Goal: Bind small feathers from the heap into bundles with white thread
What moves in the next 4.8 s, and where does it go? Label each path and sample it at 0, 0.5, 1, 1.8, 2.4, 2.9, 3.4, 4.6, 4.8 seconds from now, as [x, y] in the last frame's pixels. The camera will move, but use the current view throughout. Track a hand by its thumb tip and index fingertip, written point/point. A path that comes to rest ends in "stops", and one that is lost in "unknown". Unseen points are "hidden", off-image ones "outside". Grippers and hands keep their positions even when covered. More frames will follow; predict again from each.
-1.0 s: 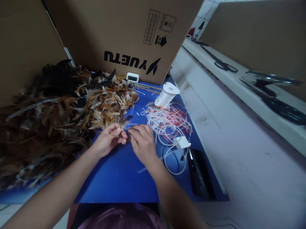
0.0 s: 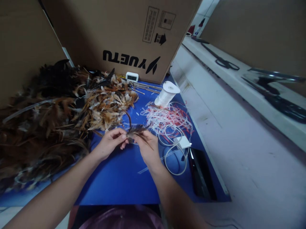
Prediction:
small bundle of brown feathers: [132, 132] [134, 134] [133, 134] [116, 115] [109, 112] [111, 112] [112, 114] [115, 115] [117, 118]
slender brown feather: hidden hidden hidden hidden hidden [135, 137] [140, 136] [144, 131] [147, 127]
left hand: [127, 136]/[126, 139] [129, 137]/[127, 142] [129, 137]/[127, 143] [116, 126]/[112, 129] [109, 122]/[105, 126] [111, 123]/[108, 126] [112, 123]/[109, 126] [115, 125]/[111, 127] [118, 127]/[115, 130]
right hand: [133, 133]/[132, 134] [132, 136]/[131, 138] [133, 136]/[131, 142] [140, 131]/[136, 129] [134, 134]/[133, 133] [139, 132]/[137, 134] [145, 132]/[140, 130] [147, 133]/[147, 136] [149, 130]/[148, 126]

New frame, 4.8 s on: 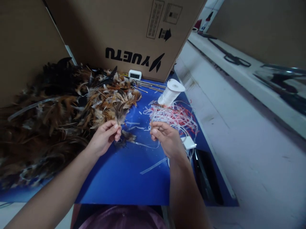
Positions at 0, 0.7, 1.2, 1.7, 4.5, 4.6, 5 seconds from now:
small bundle of brown feathers: [119, 116] [133, 128] [134, 129] [134, 129] [109, 110] stops
slender brown feather: [151, 126] [138, 134] hidden hidden hidden hidden hidden
pale-tipped brown feather: hidden hidden hidden hidden [126, 139] [126, 139] [124, 133]
left hand: [120, 126]/[117, 129] [131, 137]/[129, 141] [132, 138]/[130, 141] [132, 138]/[131, 142] [111, 121]/[108, 123] stops
right hand: [152, 129]/[151, 125] [141, 133]/[143, 131] [138, 135]/[138, 135] [137, 136]/[136, 136] unknown

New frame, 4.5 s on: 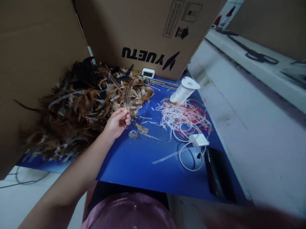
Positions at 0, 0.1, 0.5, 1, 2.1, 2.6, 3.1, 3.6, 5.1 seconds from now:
small bundle of brown feathers: [128, 102] [127, 102] [126, 101] [126, 102] [116, 96] [119, 98] [123, 99] [125, 101] [144, 115]
pale-tipped brown feather: [142, 129] [142, 129] [137, 125] [151, 120] [156, 111] stops
curved brown feather: hidden hidden hidden hidden hidden [143, 112] [147, 133] [148, 133] hidden
left hand: [129, 112]/[127, 113] [129, 112]/[127, 113] [129, 112]/[127, 114] [128, 111]/[125, 114] [120, 106]/[118, 108] [122, 107]/[119, 109] [124, 109]/[123, 111] [126, 110]/[124, 113] [142, 121]/[140, 125]

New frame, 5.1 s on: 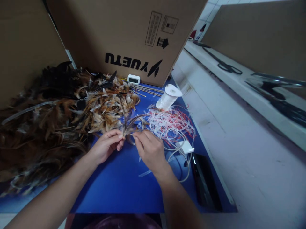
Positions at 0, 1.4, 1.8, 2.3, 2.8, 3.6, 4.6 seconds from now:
small bundle of brown feathers: [127, 128] [129, 131] [129, 131] [129, 131] [125, 131] [73, 111] [86, 113]
reddish-brown feather: hidden hidden hidden hidden hidden [130, 135] [136, 133]
left hand: [125, 135]/[123, 139] [126, 139]/[124, 143] [126, 140]/[124, 143] [126, 139]/[123, 143] [119, 136]/[115, 141] [81, 126]/[81, 132] [94, 127]/[91, 135]
right hand: [137, 137]/[132, 136] [133, 141]/[130, 137] [133, 141]/[129, 139] [141, 136]/[135, 132] [161, 128]/[161, 124] [134, 141]/[133, 143] [136, 137]/[137, 130]

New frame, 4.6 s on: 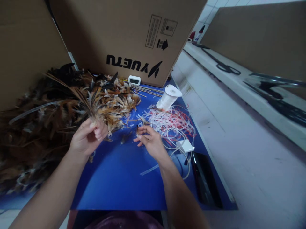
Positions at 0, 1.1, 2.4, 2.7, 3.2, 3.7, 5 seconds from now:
small bundle of brown feathers: [91, 112] [102, 117] [136, 142] [137, 140] [137, 140] [137, 140] [128, 137]
left hand: [98, 126]/[95, 133] [107, 130]/[102, 136] [131, 147]/[128, 150] [131, 146]/[128, 149] [131, 145]/[128, 148] [131, 145]/[127, 148] [121, 143]/[119, 145]
right hand: [138, 136]/[138, 130] [141, 134]/[143, 128] [138, 137]/[144, 130] [139, 137]/[144, 129] [136, 141]/[143, 128] [136, 142]/[142, 130] [151, 128]/[150, 126]

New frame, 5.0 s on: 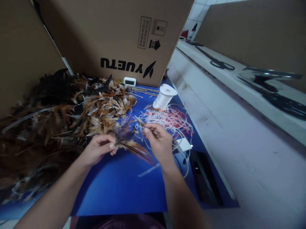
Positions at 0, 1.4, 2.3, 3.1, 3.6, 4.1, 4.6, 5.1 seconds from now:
small bundle of brown feathers: [123, 140] [71, 116] [103, 126] [126, 138] [124, 135] [131, 148] [134, 151] [136, 153]
reddish-brown feather: hidden [106, 133] [125, 133] hidden hidden hidden hidden hidden
left hand: [115, 146]/[114, 148] [79, 128]/[79, 132] [100, 135]/[98, 139] [119, 144]/[118, 147] [116, 141]/[116, 145] [122, 150]/[123, 154] [124, 153]/[125, 158] [125, 153]/[125, 158]
right hand: [145, 129]/[144, 127] [106, 143]/[106, 143] [128, 141]/[130, 140] [132, 140]/[136, 137] [132, 140]/[131, 137] [134, 145]/[137, 141] [136, 151]/[132, 148] [137, 155]/[131, 153]

